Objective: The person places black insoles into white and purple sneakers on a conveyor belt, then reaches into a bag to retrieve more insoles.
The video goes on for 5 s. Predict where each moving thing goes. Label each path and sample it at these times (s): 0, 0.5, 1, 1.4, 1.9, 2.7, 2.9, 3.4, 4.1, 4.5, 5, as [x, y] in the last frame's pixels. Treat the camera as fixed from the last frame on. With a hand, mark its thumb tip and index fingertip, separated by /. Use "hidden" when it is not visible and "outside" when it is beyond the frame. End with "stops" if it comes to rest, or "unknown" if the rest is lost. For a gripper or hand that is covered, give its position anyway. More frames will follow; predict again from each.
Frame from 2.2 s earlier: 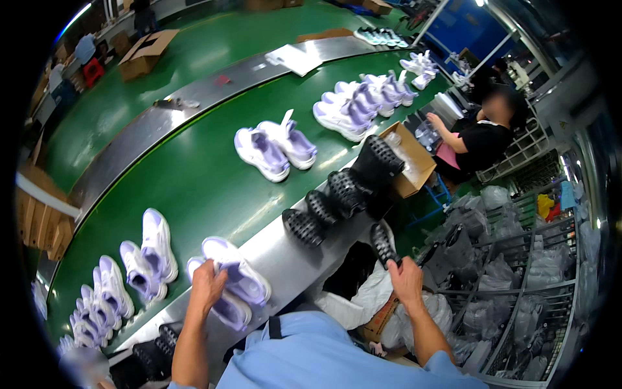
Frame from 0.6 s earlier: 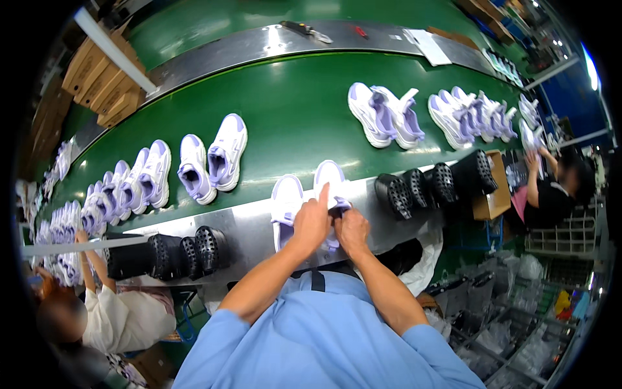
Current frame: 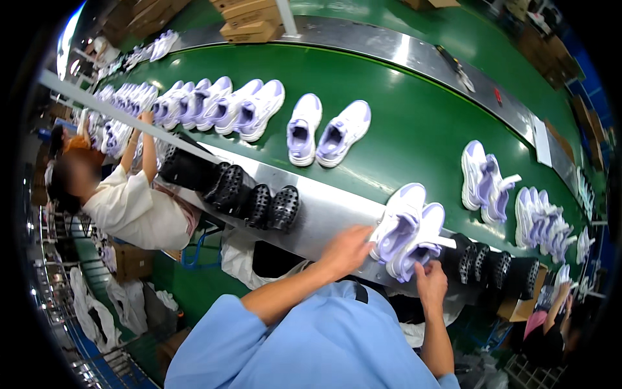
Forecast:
white and purple sneaker: [398, 220] [398, 220] [398, 220] [398, 220] [420, 216] [395, 222] [392, 222] [401, 220] [390, 230] [384, 237] [377, 261]
white and purple sneaker: [418, 241] [422, 239] [434, 241] stops
black perforated shoe insert: hidden [218, 182] [373, 234] [386, 265] [409, 237] [385, 235] hidden hidden hidden hidden hidden
left hand: [369, 244]/[371, 230] [216, 197]/[206, 190] [353, 264]/[349, 236] [398, 238]/[395, 234] [405, 227]/[406, 223] [370, 239]/[375, 215] [366, 233]/[372, 213] [384, 246]/[392, 239] [366, 247]/[374, 230] [351, 245]/[357, 224] [351, 233]/[381, 221]
right hand: [419, 265]/[429, 267] [401, 265]/[404, 267] [370, 243]/[365, 233] [381, 282]/[403, 281] [401, 250]/[409, 245] [397, 239]/[408, 215] [389, 243]/[382, 229] [409, 223]/[404, 220] [403, 227]/[402, 229] [403, 238]/[403, 240] [384, 255]/[389, 255]

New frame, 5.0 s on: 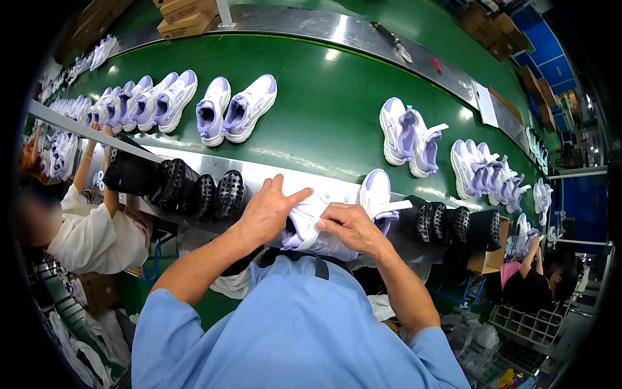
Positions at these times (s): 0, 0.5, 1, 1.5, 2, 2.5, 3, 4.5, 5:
white and purple sneaker: [316, 233] [314, 230] [290, 184] [290, 184] [290, 184] [290, 184] [290, 184] [314, 184] [320, 183]
white and purple sneaker: [376, 199] [376, 199] [366, 211] [372, 204] [363, 198] [356, 199] [351, 201] [348, 191] [352, 188]
left hand: [281, 208]/[309, 190] [279, 214]/[293, 196] [340, 219]/[336, 211] [355, 228]/[359, 220] [347, 232]/[352, 226] [343, 223]/[335, 221] [339, 216]/[331, 216] [329, 233]/[332, 226] [330, 235]/[335, 225]
right hand: [319, 224]/[325, 224] [327, 217]/[336, 218] [357, 229]/[372, 222] [359, 231]/[370, 228] [345, 226]/[349, 230] [352, 226]/[349, 227] [361, 206]/[357, 215] [349, 209]/[359, 197] [356, 216]/[360, 208]

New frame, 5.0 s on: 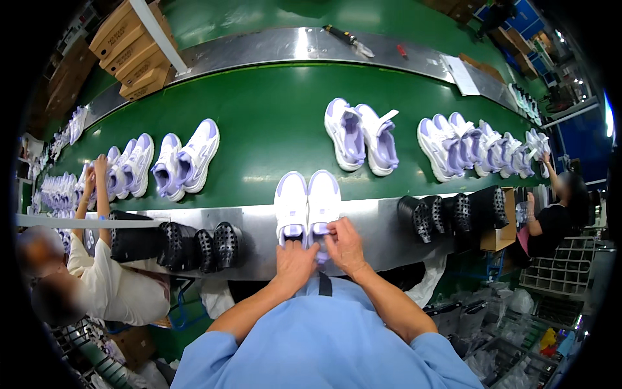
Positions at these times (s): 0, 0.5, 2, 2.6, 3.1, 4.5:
white and purple sneaker: [292, 208] [231, 143] [217, 154] stops
white and purple sneaker: [324, 205] [264, 149] [247, 150] stops
white and purple sneaker: [377, 139] [376, 137] [355, 221] [353, 219] [364, 213] [360, 221]
black perforated shoe insert: hidden hidden [464, 214] [382, 262] [370, 234] hidden
left hand: [312, 259]/[314, 248] [254, 189]/[252, 169] [343, 226]/[349, 192] [348, 217]/[345, 211] [366, 233]/[372, 211] [174, 265]/[167, 264]
right hand: [330, 235]/[332, 227] [385, 172]/[380, 146] [462, 225]/[470, 228] [397, 277]/[399, 283] [366, 249]/[377, 243] [362, 253]/[366, 254]

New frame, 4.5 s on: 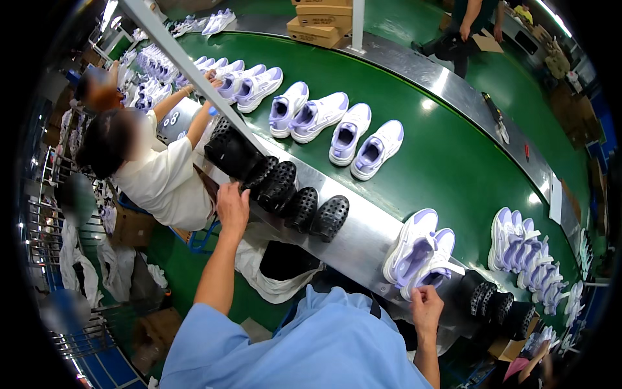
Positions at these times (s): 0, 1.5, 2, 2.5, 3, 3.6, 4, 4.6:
white and purple sneaker: [350, 134] [350, 134] [350, 134] [350, 134] [350, 134] [350, 134] [350, 134] [334, 124]
white and purple sneaker: [377, 149] [377, 149] [377, 149] [377, 149] [377, 149] [377, 149] [377, 149] [359, 143]
white and purple sneaker: [409, 245] [428, 238] [413, 238] [414, 238] [424, 243] [426, 205] [405, 151] [405, 151]
white and purple sneaker: [431, 263] [445, 266] [445, 266] [445, 266] [446, 266] [449, 219] [430, 169] [430, 169]
black perforated shoe insert: [258, 173] [414, 284] [412, 260] [410, 256] [411, 256] [427, 209] [399, 153] [399, 153]
left hand: [248, 190]/[242, 184] [417, 249]/[424, 233] [417, 248]/[417, 246] [402, 263]/[401, 237] [399, 280]/[417, 262] [425, 244]/[428, 240] [400, 189]/[405, 178] [343, 165]/[343, 152]
right hand: [415, 290]/[416, 293] [417, 301]/[429, 305] [410, 270]/[415, 261] [414, 262]/[426, 261] [437, 287]/[447, 285] [434, 289]/[434, 284] [429, 301]/[430, 297] [428, 297]/[427, 294]

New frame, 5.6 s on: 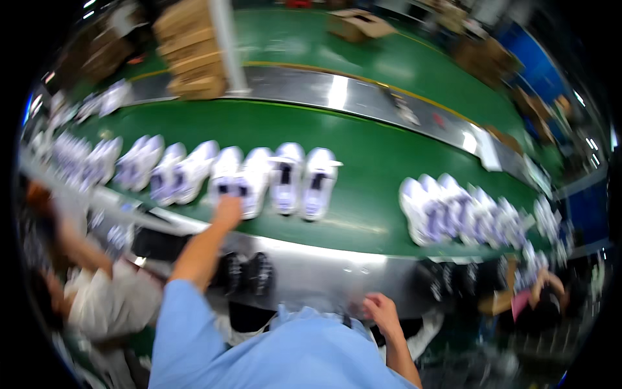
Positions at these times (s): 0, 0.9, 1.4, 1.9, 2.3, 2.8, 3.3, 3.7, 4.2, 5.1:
white and purple sneaker: [416, 210] [379, 234] [345, 282] [348, 275] stops
white and purple sneaker: [434, 206] [411, 233] [377, 271] [374, 272] [377, 271] [394, 273] [384, 261] [378, 264] [388, 264] [392, 263]
black perforated shoe insert: hidden hidden hidden [469, 279] [476, 306] [385, 316] [385, 317] [385, 281] [389, 281] [389, 276]
left hand: [238, 210]/[238, 208] [340, 280]/[336, 261] [352, 279]/[357, 247] [362, 266]/[360, 259] [365, 267]/[365, 260] [392, 281]/[387, 254] [393, 289]/[385, 273] [376, 262]/[375, 260] [386, 269]/[392, 263] [387, 281]/[383, 255]
right hand: [365, 302]/[364, 298] [397, 243]/[404, 240] [395, 310]/[400, 308] [466, 290]/[475, 291] [471, 317]/[474, 322] [395, 330]/[391, 332] [389, 328]/[392, 330] [387, 292]/[397, 300] [380, 293]/[393, 289] [391, 282]/[402, 279]

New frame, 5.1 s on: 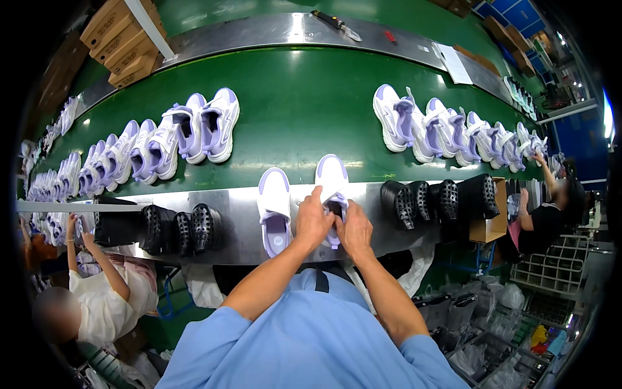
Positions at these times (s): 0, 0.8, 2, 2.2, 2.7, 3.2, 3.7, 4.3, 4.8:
white and purple sneaker: [275, 210] [303, 197] [315, 191] [315, 191] [318, 188] [309, 196] [308, 199] [304, 205] [311, 199]
white and purple sneaker: [332, 193] [337, 207] [353, 202] stops
black perforated shoe insert: hidden hidden [292, 256] [307, 248] [329, 229] [320, 212] [314, 214] hidden hidden
left hand: [332, 215]/[320, 184] [301, 227]/[291, 211] [290, 237]/[280, 210] [304, 222]/[299, 207] [320, 190]/[313, 173] [314, 207]/[310, 206] [310, 233]/[291, 204] [284, 226]/[281, 209] [297, 233]/[299, 226]
right hand: [337, 215]/[351, 210] [340, 223]/[352, 211] [295, 257]/[290, 254] [318, 263]/[330, 248] [337, 239]/[353, 240] [319, 224]/[321, 217] [327, 217]/[344, 191] [305, 216]/[305, 206] [326, 205]/[327, 213]

